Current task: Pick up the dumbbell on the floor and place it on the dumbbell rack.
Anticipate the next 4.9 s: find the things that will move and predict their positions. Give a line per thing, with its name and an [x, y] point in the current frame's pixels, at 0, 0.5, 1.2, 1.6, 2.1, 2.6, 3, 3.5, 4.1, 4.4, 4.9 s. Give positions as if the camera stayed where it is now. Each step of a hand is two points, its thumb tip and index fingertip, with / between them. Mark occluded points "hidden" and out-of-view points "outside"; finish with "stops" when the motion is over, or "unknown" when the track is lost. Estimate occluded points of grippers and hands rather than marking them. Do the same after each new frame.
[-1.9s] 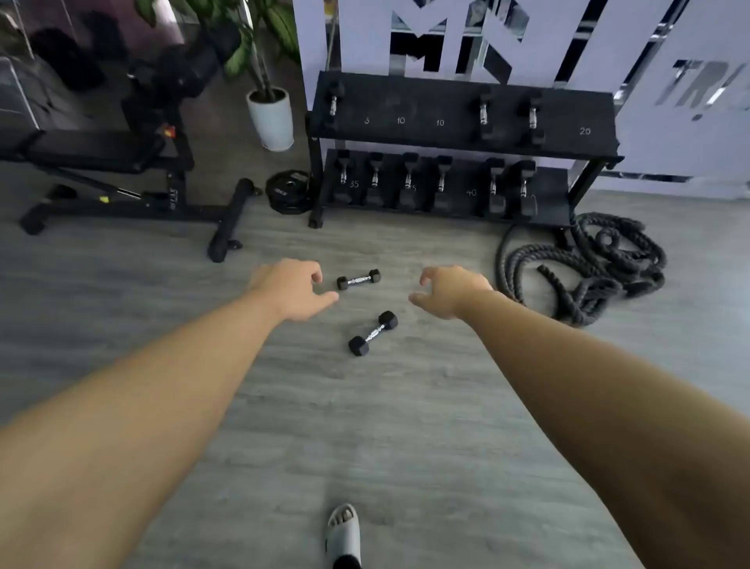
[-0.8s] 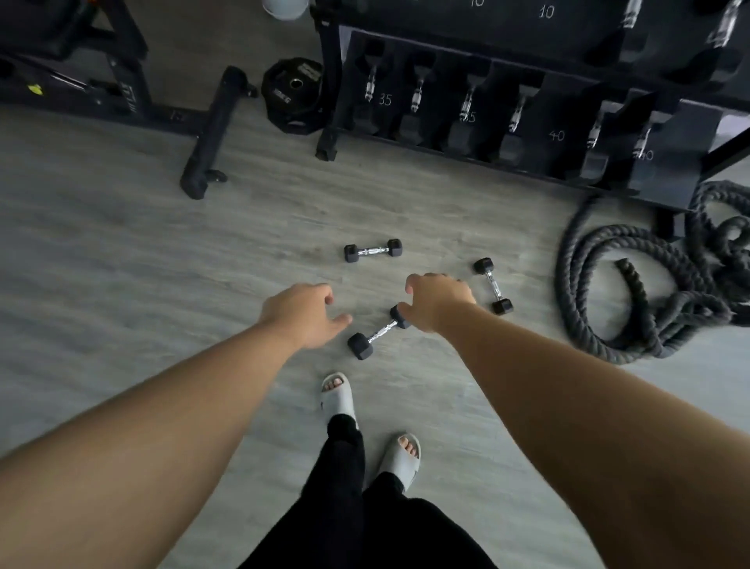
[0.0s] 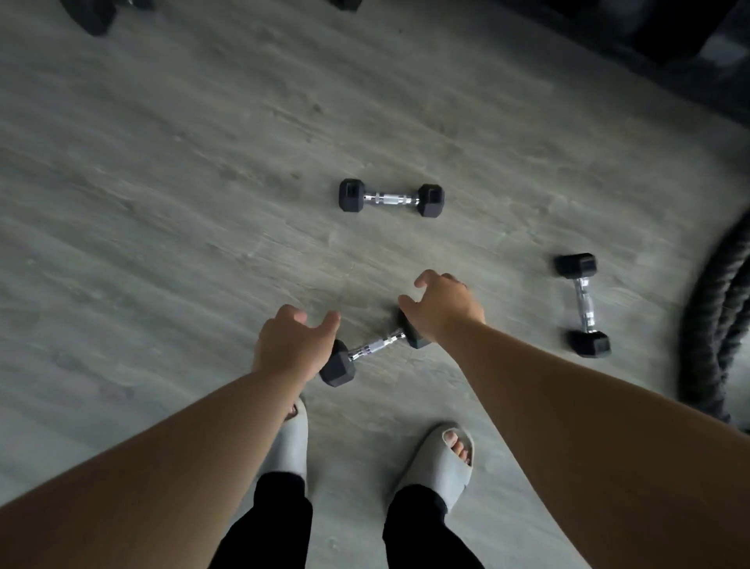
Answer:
black hex dumbbell marked 10: [376, 346] [375, 345] [371, 337] [381, 264] hidden hidden hidden outside outside outside outside
left hand: [335, 308]/[303, 311] [351, 334]/[323, 340] [349, 323]/[323, 316] [367, 211]/[335, 157] unknown
right hand: [404, 294]/[416, 280] [386, 319]/[403, 301] [405, 322]/[427, 311] [421, 280]/[455, 299] unknown

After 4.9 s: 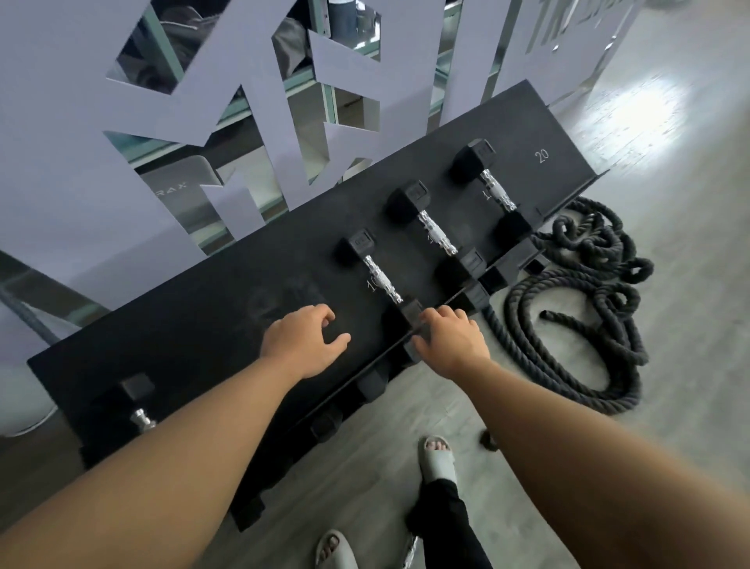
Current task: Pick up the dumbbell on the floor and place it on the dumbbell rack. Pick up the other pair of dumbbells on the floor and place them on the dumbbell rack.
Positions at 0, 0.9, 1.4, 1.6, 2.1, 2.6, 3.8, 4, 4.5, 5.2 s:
small black hex dumbbell marked 5: [411, 554] [411, 554] [411, 554] [411, 554] [408, 560] outside [259, 445] [248, 424] [242, 392] [238, 389]
left hand: [349, 332]/[333, 318] outside outside outside outside outside [232, 423]/[205, 365] [224, 398]/[207, 351] [222, 366]/[211, 340] [197, 371]/[186, 360]
right hand: [414, 337]/[423, 321] [473, 558]/[466, 519] [441, 566]/[438, 540] [432, 558]/[428, 535] [411, 536]/[407, 513] [419, 568]/[425, 565] [283, 472]/[310, 458] [266, 448]/[290, 444] [266, 413]/[290, 409] [268, 407]/[280, 389]

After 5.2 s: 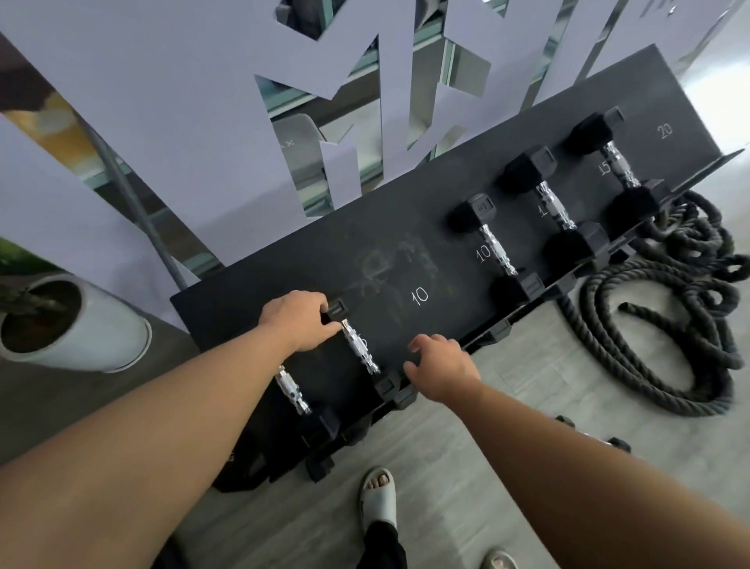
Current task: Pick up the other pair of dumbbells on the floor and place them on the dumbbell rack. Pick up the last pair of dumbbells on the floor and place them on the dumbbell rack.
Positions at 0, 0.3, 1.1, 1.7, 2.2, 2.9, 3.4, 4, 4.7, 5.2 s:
black hex dumbbell marked 10: [292, 391] [292, 391] [292, 391] [286, 387] [289, 384] [354, 321] [424, 292] [429, 297] stops
left hand: [342, 320]/[327, 309] [300, 358]/[277, 347] [237, 411]/[216, 378] [267, 368]/[258, 316] [266, 361]/[261, 314] [337, 293]/[326, 249] [413, 269]/[398, 237] [419, 267]/[410, 248] [641, 236]/[599, 198] outside
right hand: [408, 362]/[412, 347] [433, 383]/[434, 365] [359, 460]/[363, 426] [307, 421]/[348, 417] [303, 407]/[342, 416] [371, 348]/[407, 366] [444, 313]/[470, 329] [468, 302]/[484, 297] outside unknown

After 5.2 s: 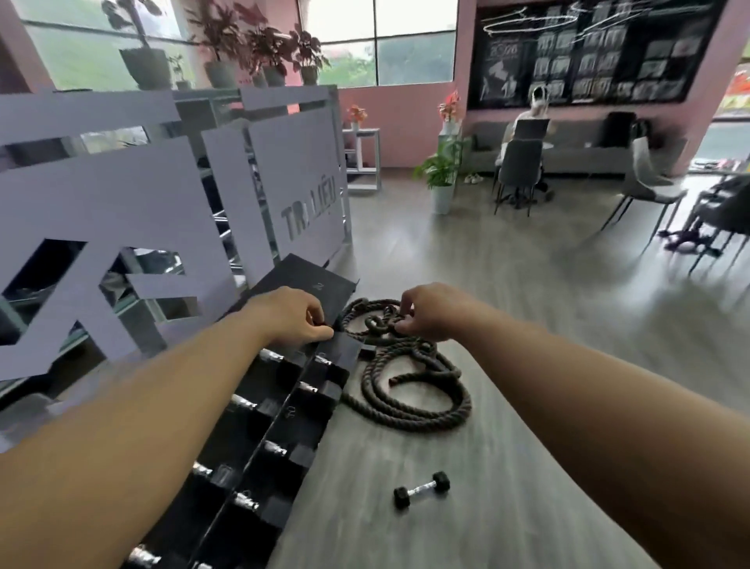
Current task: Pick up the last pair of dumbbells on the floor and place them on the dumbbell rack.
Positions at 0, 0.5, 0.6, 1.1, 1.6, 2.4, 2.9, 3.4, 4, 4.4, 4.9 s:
small black hex dumbbell marked 5: [421, 489] [421, 489] [421, 489] [421, 489] [421, 489] [423, 487] [411, 465] [377, 403] [309, 402] [229, 440] outside
left hand: [335, 331]/[321, 327] [452, 338]/[431, 335] [456, 348]/[437, 347] [430, 368]/[420, 369] [408, 404]/[400, 408] [414, 483]/[400, 486] [399, 463]/[386, 459] [365, 394]/[351, 385] [297, 387]/[278, 376] [210, 423]/[186, 404] [38, 563]/[20, 532]
right hand: [394, 325]/[404, 316] [493, 335]/[499, 328] [496, 344]/[500, 338] [463, 369]/[466, 366] [432, 402]/[433, 403] [430, 478]/[437, 475] [424, 458]/[430, 459] [391, 407]/[396, 411] [329, 409]/[337, 415] [254, 448]/[261, 465] outside

